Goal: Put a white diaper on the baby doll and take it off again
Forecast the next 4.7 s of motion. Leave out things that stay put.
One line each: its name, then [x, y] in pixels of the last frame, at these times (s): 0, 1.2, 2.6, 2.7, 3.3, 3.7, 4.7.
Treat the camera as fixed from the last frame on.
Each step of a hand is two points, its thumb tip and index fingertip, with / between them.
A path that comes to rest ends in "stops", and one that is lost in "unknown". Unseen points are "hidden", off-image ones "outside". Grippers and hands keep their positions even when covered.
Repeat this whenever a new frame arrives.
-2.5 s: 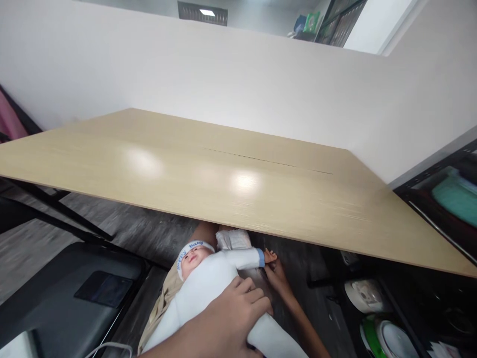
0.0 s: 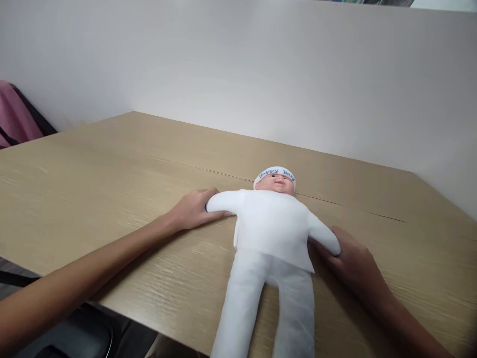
baby doll in white outfit: [272, 239] [272, 191] [271, 200] stops
left hand: [231, 212]/[219, 204] [226, 186]/[220, 168] unknown

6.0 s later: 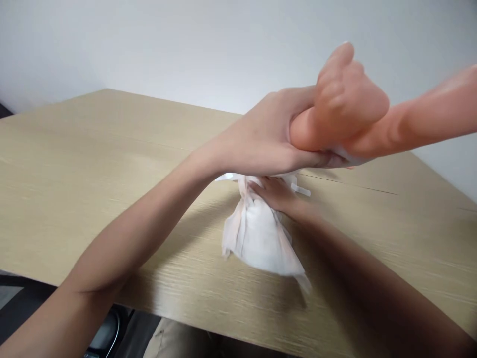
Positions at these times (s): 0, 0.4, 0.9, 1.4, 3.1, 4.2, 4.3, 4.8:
baby doll in white outfit: [335, 124] [321, 144] [275, 173] [269, 173] [268, 187] stops
white disposable diaper: [260, 255] [258, 225] [266, 245] [266, 245] [271, 191] [271, 211] stops
left hand: [366, 145]/[342, 138] [327, 172]/[324, 156] [287, 232]/[303, 209] [204, 232]/[242, 227] [261, 151]/[249, 164] [305, 209]/[297, 186] [305, 209]/[298, 185] [300, 207]/[301, 179]

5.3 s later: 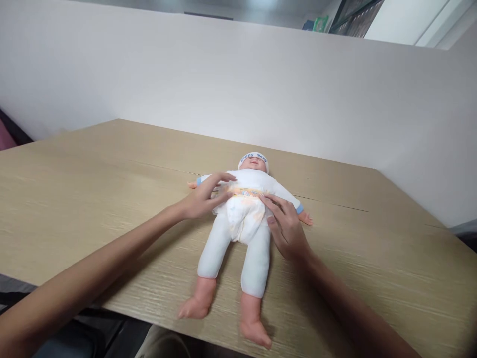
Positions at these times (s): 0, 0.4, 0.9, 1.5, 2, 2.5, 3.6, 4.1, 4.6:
white disposable diaper: [245, 214] [239, 211] [236, 207] [243, 216] [237, 213] [246, 213] stops
left hand: [232, 194]/[235, 181] [211, 204]/[204, 203] [222, 189]/[215, 188] [234, 172]/[232, 178] [226, 189]/[225, 188] [236, 240]/[229, 231] [233, 231]/[224, 225] [235, 231]/[228, 222] [234, 221]/[234, 221]
right hand: [270, 214]/[260, 196] [235, 195]/[233, 192] [225, 197]/[228, 187] [236, 187]/[233, 174] [245, 203]/[235, 195] [252, 240]/[257, 240] [253, 235]/[262, 228] [252, 235]/[256, 235] [257, 236]/[258, 236]

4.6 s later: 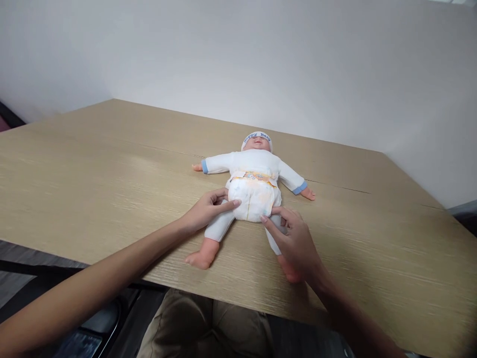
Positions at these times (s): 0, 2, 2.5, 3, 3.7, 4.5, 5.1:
white disposable diaper: [251, 197] outside stops
left hand: [241, 201]/[240, 201] outside unknown
right hand: [263, 214]/[264, 215] [235, 341]/[223, 332] [230, 331]/[222, 326] [231, 330]/[224, 326] stops

